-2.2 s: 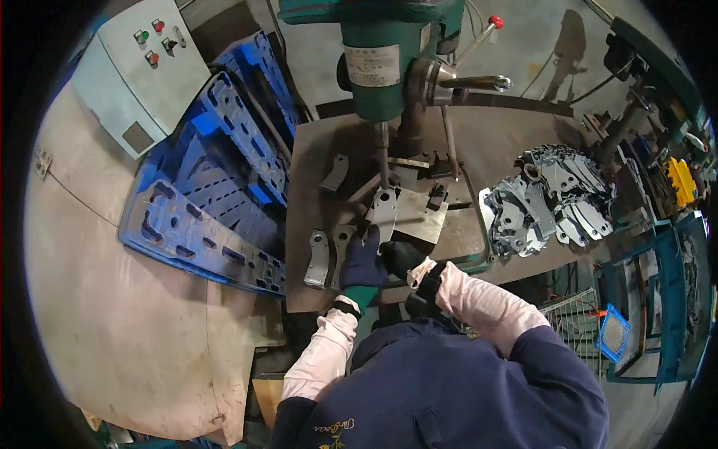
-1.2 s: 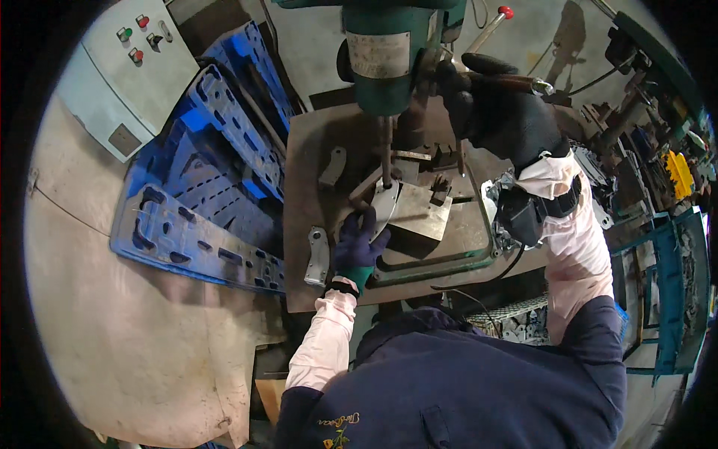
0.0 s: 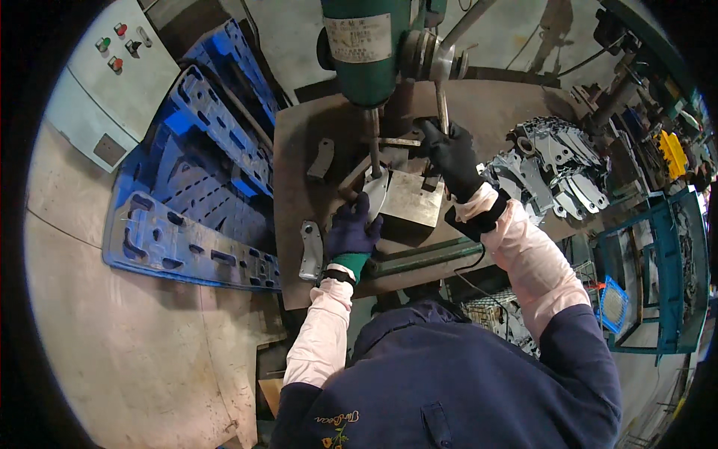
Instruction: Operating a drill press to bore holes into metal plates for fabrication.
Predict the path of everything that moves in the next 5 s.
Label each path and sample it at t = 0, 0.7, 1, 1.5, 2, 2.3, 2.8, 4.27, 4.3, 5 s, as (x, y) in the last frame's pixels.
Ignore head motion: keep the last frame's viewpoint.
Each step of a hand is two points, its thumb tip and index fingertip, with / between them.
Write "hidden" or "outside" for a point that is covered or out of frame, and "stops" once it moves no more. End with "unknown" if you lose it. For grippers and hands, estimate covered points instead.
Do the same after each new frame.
drill press feed handle: (442, 101) (444, 98) (445, 94) (445, 87) (455, 74) (446, 71) (443, 98) (471, 55) (474, 51) (479, 58)
curved metal plate: (374, 195) (375, 195) (375, 195) (374, 194) (373, 195) (374, 195) (374, 197) (313, 245) stops
left hand: (379, 221)/(364, 195) (379, 225)/(364, 196) (377, 225)/(365, 197) (377, 225)/(366, 199) (378, 225)/(363, 194) (379, 227)/(364, 197) (377, 223)/(362, 196) (325, 268)/(304, 253) (324, 268)/(303, 254) (321, 271)/(300, 259)
right hand: (422, 126)/(418, 136) (427, 117)/(425, 115) (433, 110)/(433, 109) (438, 104)/(438, 98) (447, 79)/(453, 63) (440, 94)/(442, 84) (441, 122)/(420, 124) (479, 53)/(446, 67) (485, 65)/(450, 76) (522, 199)/(533, 190)

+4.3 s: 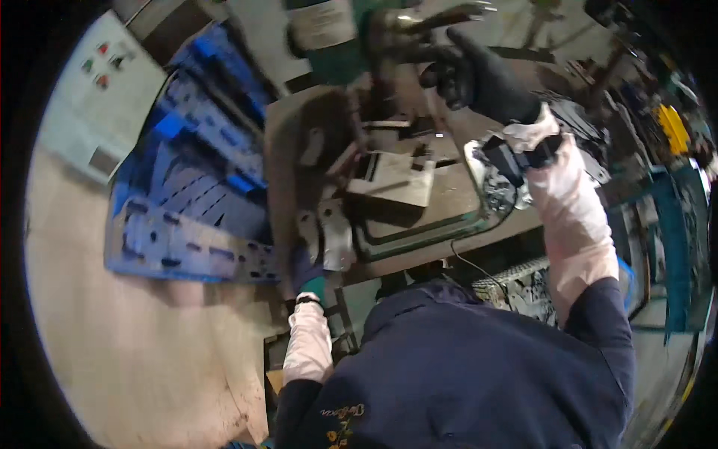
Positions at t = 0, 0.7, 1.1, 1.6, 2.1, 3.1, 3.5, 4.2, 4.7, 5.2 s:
drill press feed handle: (438, 20) (442, 26) (442, 26) (442, 26) (442, 26) (442, 26) (439, 24) (424, 68) (422, 82) (423, 82)
curved metal plate: hidden (527, 153) (527, 149) (510, 147) (371, 205) (368, 196) (364, 179) stops
left hand: (322, 255)/(301, 243) (319, 259)/(298, 248) (323, 246)/(301, 235) (322, 237)/(298, 226) (365, 263)/(365, 230) (373, 227)/(353, 200) (368, 205)/(349, 181) stops
right hand: (458, 35)/(423, 51) (520, 175)/(530, 165) (526, 164)/(528, 164) (532, 165)/(528, 166) (413, 233)/(401, 229) (454, 96)/(421, 114) (468, 13)/(421, 23) (432, 76)/(402, 82) (413, 143)/(396, 137) (410, 123)/(401, 124)

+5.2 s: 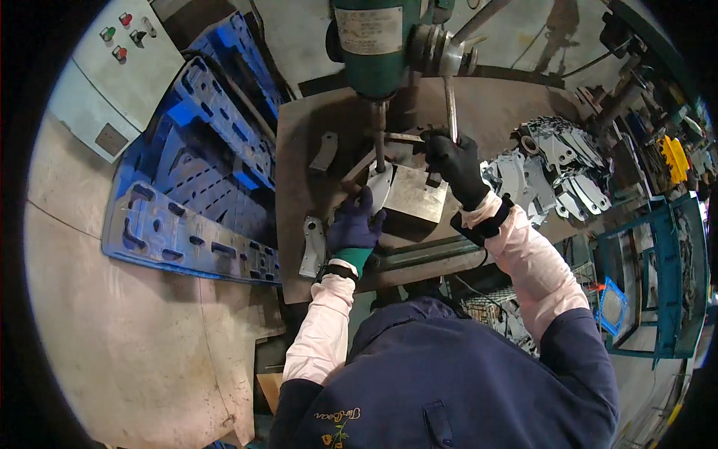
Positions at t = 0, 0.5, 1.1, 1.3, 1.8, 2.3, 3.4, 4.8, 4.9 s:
drill press feed handle: (450, 101) (452, 98) (458, 92) (459, 89) (465, 73) (450, 90) (499, 52) (488, 55) (488, 55)
curved metal plate: (379, 187) (380, 188) (380, 188) (380, 189) (380, 189) (379, 188) (311, 237) (312, 247) (312, 246)
left hand: (381, 215)/(367, 189) (381, 217)/(367, 188) (381, 218)/(368, 191) (380, 217)/(367, 190) (381, 218)/(366, 189) (380, 220)/(367, 190) (321, 264)/(304, 244) (314, 263)/(297, 251) (313, 263)/(295, 251)
right hand: (433, 139)/(424, 139) (438, 128)/(430, 125) (448, 112)/(445, 104) (448, 108)/(447, 99) (458, 75)/(459, 66) (440, 130)/(434, 118) (484, 32)/(455, 49) (504, 203)/(519, 191) (501, 204)/(514, 191)

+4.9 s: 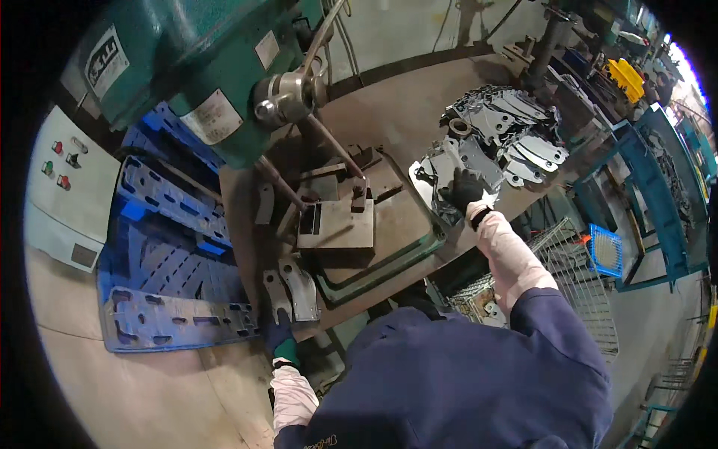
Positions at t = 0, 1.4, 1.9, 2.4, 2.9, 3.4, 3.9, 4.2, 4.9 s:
drill press feed handle: (285, 107) (285, 107) (285, 98) (270, 109) (303, 150) (316, 142) (333, 131) (336, 125) (346, 108)
curved metal plate: (447, 166) (350, 266) (310, 243) (313, 227) stops
left hand: (284, 310)/(267, 304) (356, 303)/(331, 270) (325, 265)/(298, 250) (325, 252)/(302, 234) stops
right hand: (448, 196)/(459, 178) (355, 230)/(349, 223) (325, 75)/(280, 115) (288, 63)/(255, 104) (331, 206)/(309, 196) (312, 197)/(318, 196) (331, 170)/(333, 182) (339, 160)/(336, 169) (343, 139)/(348, 141)

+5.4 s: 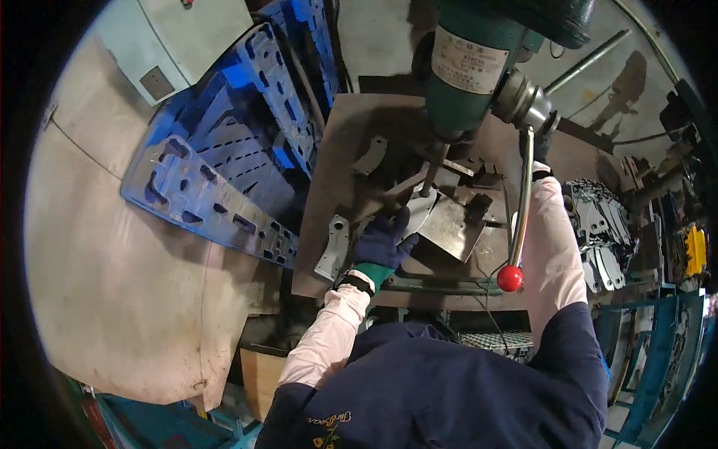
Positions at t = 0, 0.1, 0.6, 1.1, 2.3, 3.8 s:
drill press feed handle: (534, 121) (532, 120) (510, 137) (539, 136) (562, 107) (535, 103)
curved metal plate: (417, 212) (418, 212) (416, 210) (417, 211) (336, 241) (335, 247)
left hand: (411, 241)/(404, 209) (415, 241)/(408, 207) (412, 239)/(404, 208) (411, 239)/(405, 207) (343, 263)/(326, 243) (445, 290)/(451, 252)
right hand: (521, 122)/(524, 121) (523, 120)/(525, 120) (483, 185)/(482, 178) (573, 162)/(520, 131) (590, 118)/(543, 124) (529, 252)/(522, 249)

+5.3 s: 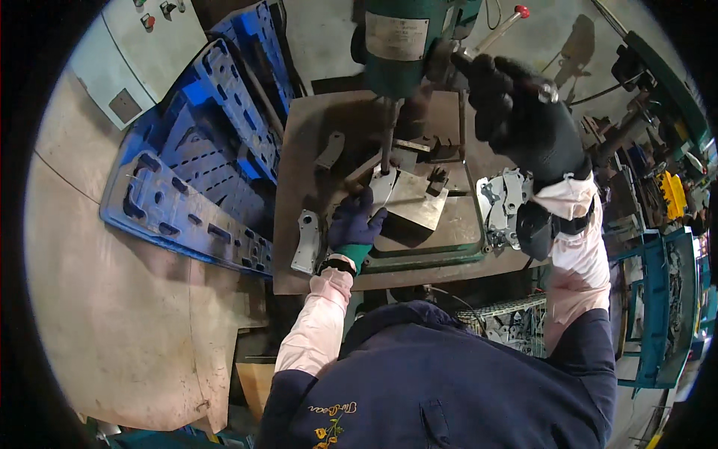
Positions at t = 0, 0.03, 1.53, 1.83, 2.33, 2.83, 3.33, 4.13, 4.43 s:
drill press feed handle: (499, 73) (499, 78) (462, 112) (464, 109) (468, 108) (478, 89) (481, 90) (468, 109) (496, 68)
curved metal plate: (381, 190) (381, 190) (382, 190) (382, 190) (382, 190) (381, 191) (382, 192) (380, 191) (375, 204)
left hand: (384, 215)/(368, 189) (384, 215)/(368, 189) (382, 217)/(367, 191) (382, 218)/(368, 191) (381, 218)/(368, 190) (381, 219)/(369, 192) (383, 220)/(368, 192) (381, 216)/(367, 190) (373, 232)/(361, 203)
right hand: (507, 65)/(488, 64) (504, 72)/(486, 71) (445, 135)/(438, 145) (451, 126)/(443, 133) (453, 122)/(450, 123) (465, 109)/(462, 102) (474, 92)/(471, 89) (458, 127)/(430, 120) (504, 47)/(468, 48)

